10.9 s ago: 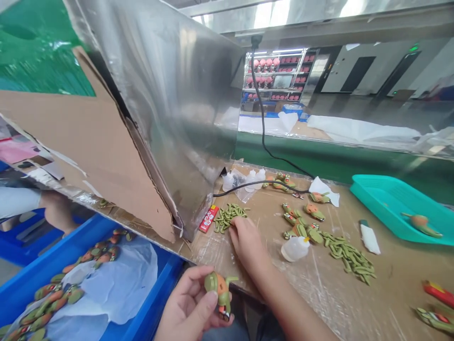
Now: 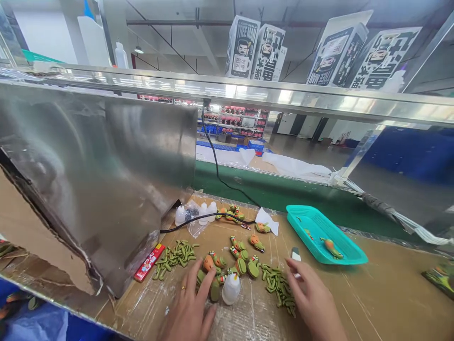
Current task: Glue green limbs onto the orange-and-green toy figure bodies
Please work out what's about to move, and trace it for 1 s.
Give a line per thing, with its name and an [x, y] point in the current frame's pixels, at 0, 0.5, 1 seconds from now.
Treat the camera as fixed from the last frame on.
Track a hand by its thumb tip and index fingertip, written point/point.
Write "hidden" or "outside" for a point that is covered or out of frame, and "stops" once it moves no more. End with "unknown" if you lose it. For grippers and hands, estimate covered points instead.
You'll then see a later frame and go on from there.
right hand: [287, 270]/[284, 260] [227, 247]/[227, 240] [250, 260]/[247, 255]

